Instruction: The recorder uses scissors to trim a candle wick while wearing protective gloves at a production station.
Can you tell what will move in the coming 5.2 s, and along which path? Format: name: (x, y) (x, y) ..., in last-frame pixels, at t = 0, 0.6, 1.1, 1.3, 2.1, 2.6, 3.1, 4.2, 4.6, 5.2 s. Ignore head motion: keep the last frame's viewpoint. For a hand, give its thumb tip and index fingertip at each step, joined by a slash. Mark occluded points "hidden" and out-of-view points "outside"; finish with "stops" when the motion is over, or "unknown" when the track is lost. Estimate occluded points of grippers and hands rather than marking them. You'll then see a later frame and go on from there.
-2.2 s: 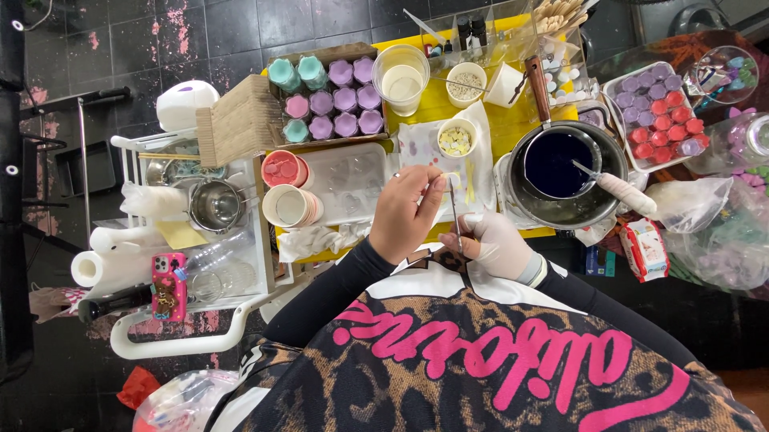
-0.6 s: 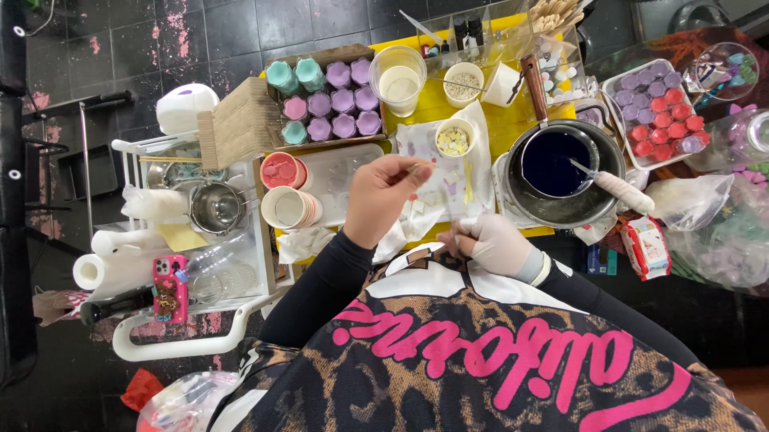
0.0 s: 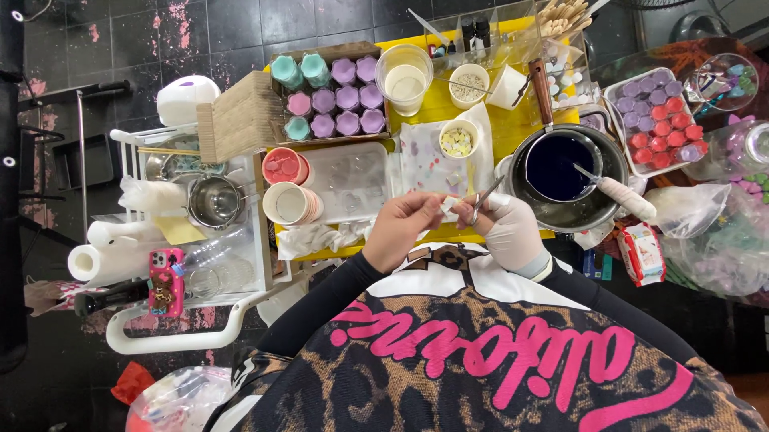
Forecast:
metal scissors: (478, 204) (474, 208) (456, 221) (449, 227) (455, 224) (454, 222) (455, 216) (458, 180) (458, 195) (483, 192)
small yellow-backed wick sticker strip: (449, 206) (446, 213) (434, 184) (439, 181) (448, 183) (450, 182) (453, 175) (457, 140) hidden hidden
left hand: (435, 203)/(452, 203) (438, 207)/(436, 212) (425, 186)/(427, 193) (426, 184)/(429, 190) (440, 186)/(440, 194) (442, 185)/(438, 193) (444, 179)/(442, 187) (454, 140)/(446, 143) (451, 126)/(447, 132) (444, 196)/(437, 149)
right hand: (460, 210)/(456, 212) (457, 217)/(454, 216) (443, 239)/(452, 244) (438, 249)/(452, 249) (442, 244)/(454, 243) (442, 242)/(458, 246) (443, 233)/(457, 241) (451, 183)/(453, 199) (448, 206)/(462, 229) (468, 200)/(462, 206)

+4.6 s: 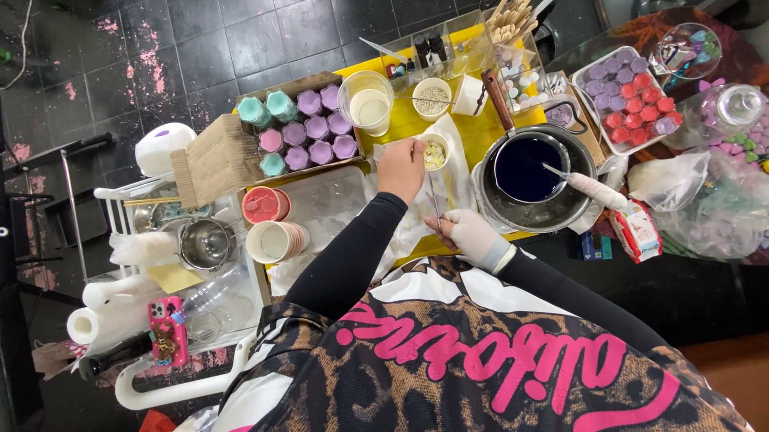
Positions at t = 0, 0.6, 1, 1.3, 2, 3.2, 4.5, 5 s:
metal scissors: (436, 209) (458, 204) (454, 209) (477, 215) (498, 224) (509, 226) (500, 233) (490, 239)
paper cup of yellow and white clippings: (431, 152) (431, 152) (431, 152) (434, 131) (429, 133) (414, 134) (424, 147) (416, 162)
small yellow-backed wick sticker strip: hidden hidden hidden hidden (466, 237) (477, 238) (476, 255) (466, 257)
left hand: (420, 142)/(418, 147) (418, 214)/(405, 170) (433, 223)/(437, 171) (457, 154)/(461, 146) (460, 151)/(479, 144) (465, 147)/(469, 150) (423, 202)/(420, 133) (421, 196)/(406, 134)
right hand: (428, 220)/(444, 241) (444, 214)/(441, 220) (445, 222)/(442, 228) (458, 229)/(457, 235) (477, 229)/(473, 232) (487, 231)/(484, 234) (482, 245)/(481, 252) (475, 249)/(475, 252)

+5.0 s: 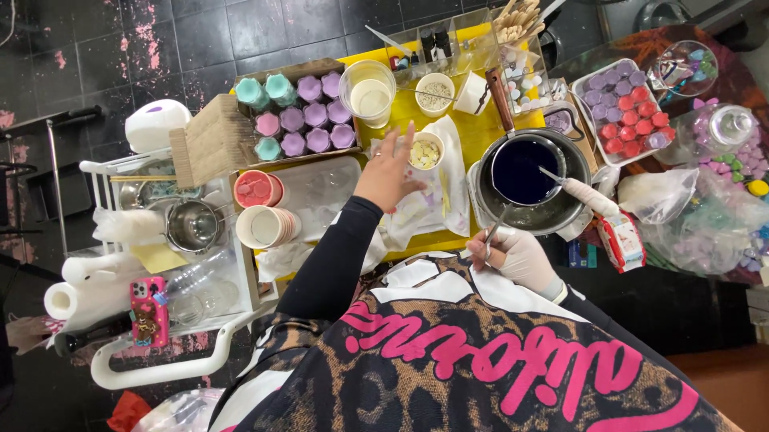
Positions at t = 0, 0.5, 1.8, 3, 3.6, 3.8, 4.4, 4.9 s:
metal scissors: (490, 236) (446, 218) (430, 241) (425, 190) (450, 223) (454, 230) (447, 233) (432, 232)
small yellow-backed wick sticker strip: (465, 253) (420, 227) (418, 204) (422, 152) hidden hidden hidden hidden
left hand: (423, 190)/(412, 125) (409, 226)/(410, 231) (411, 207)/(411, 213) (419, 154)/(414, 156) (417, 153)/(417, 147) (418, 190)/(415, 186) (424, 189)/(417, 181) (395, 202)/(398, 191)
right hand: (475, 246)/(474, 249) (430, 224)/(432, 232) (420, 263)/(430, 266) (422, 195)/(421, 199) (442, 231)/(457, 253) (444, 240)/(455, 257) (439, 250)/(445, 264) (425, 251)/(430, 258)

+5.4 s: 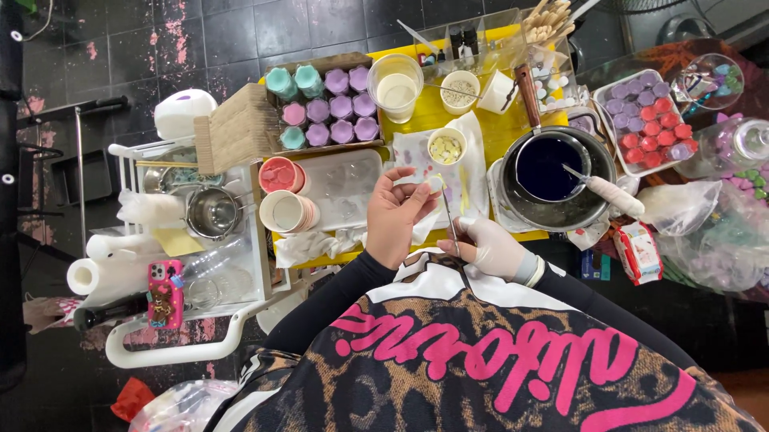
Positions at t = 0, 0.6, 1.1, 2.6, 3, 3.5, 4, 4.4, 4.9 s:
metal scissors: (452, 224) (456, 226) (456, 225) (459, 221) (462, 222) (455, 223) (469, 209) stops
small yellow-backed wick sticker strip: (435, 184) (448, 187) (446, 186) (450, 183) (453, 190) (440, 196) (419, 190) (443, 210) (446, 215)
left hand: (423, 187)/(414, 171) (435, 188)/(418, 170) (435, 189)/(408, 159) (436, 185)/(411, 150) (440, 191)/(419, 156) (438, 191)/(428, 159) (413, 183)/(409, 161) (432, 205)/(432, 180) (441, 212)/(441, 216)
right hand: (440, 246)/(456, 250) (445, 247)/(465, 248) (445, 246)/(460, 248) (454, 238)/(449, 239) (454, 241)/(454, 245) (450, 241)/(466, 252) (460, 219)/(453, 224) (455, 209)/(454, 212) (455, 215)/(454, 222)

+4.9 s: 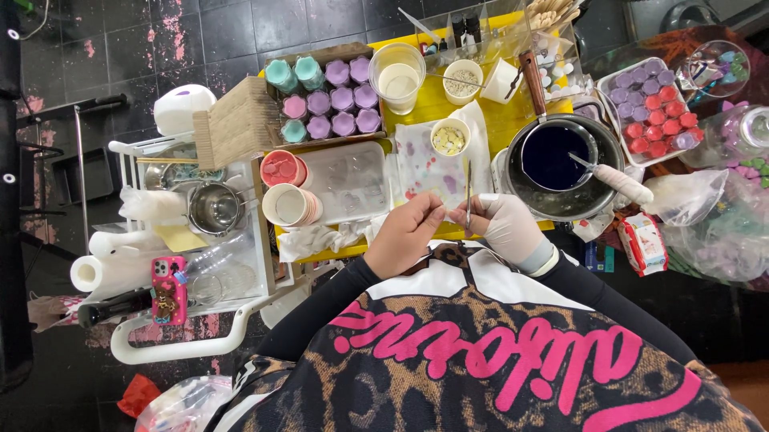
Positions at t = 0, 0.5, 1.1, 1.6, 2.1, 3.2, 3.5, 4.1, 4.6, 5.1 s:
metal scissors: (469, 204) (457, 223) (457, 222) (456, 207) (452, 176) (456, 184) (467, 184) (471, 187) (475, 195) (475, 200)
small yellow-backed wick sticker strip: (447, 214) (440, 184) (454, 183) (454, 168) (449, 147) hidden hidden hidden hidden (441, 190)
left hand: (442, 211)/(442, 215) (432, 185)/(434, 192) (445, 187)/(442, 198) (446, 170)/(444, 180) (446, 142)/(442, 148) (425, 141)/(441, 137) (427, 196)/(439, 166) (447, 218)/(465, 196) (444, 205)/(435, 168) (430, 185)/(430, 188)
right hand: (456, 214)/(455, 221) (447, 248)/(460, 247) (447, 245)/(452, 245) (446, 223)/(449, 232) (445, 179)/(453, 202) (445, 190)/(458, 213) (456, 194)/(457, 210) (463, 201)/(454, 211) (462, 206)/(458, 210) (462, 207)/(461, 215)

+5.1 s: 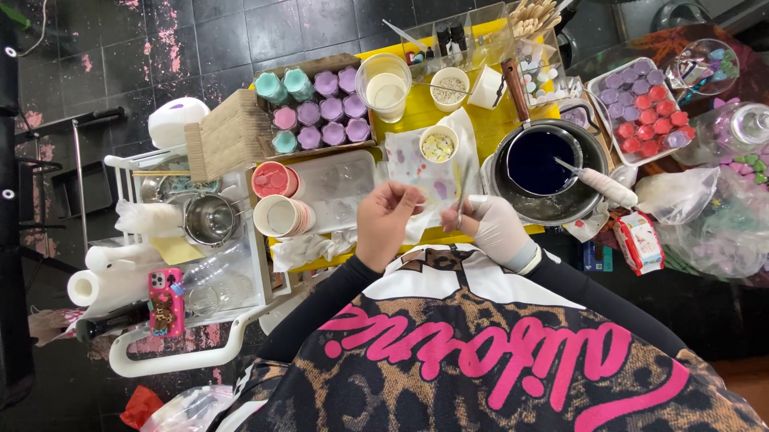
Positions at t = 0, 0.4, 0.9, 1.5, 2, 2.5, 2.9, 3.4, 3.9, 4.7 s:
metal scissors: (460, 208) (448, 223) (448, 224) (447, 223) (446, 220) (446, 218) (446, 222) (443, 224) (467, 227) (468, 225)
small yellow-backed wick sticker strip: (427, 199) (435, 176) (442, 184) (443, 185) (442, 183) (439, 182) (437, 191) (431, 195) (437, 137) hidden
left hand: (416, 194)/(416, 197) (419, 180)/(427, 185) (427, 184)/(435, 191) (429, 187)/(435, 195) (428, 186)/(435, 194) (427, 188)/(433, 190) (430, 195)/(435, 193) (426, 200)/(429, 198) (433, 144)/(435, 138) (421, 213)/(422, 196)
right hand: (447, 215)/(447, 223) (436, 243)/(449, 242) (435, 243)/(450, 244) (435, 243)/(448, 244) (435, 240)/(444, 244) (437, 239)/(443, 244) (440, 242)/(456, 248) (439, 242)/(462, 252) (459, 248)/(475, 261) (463, 241)/(462, 249)

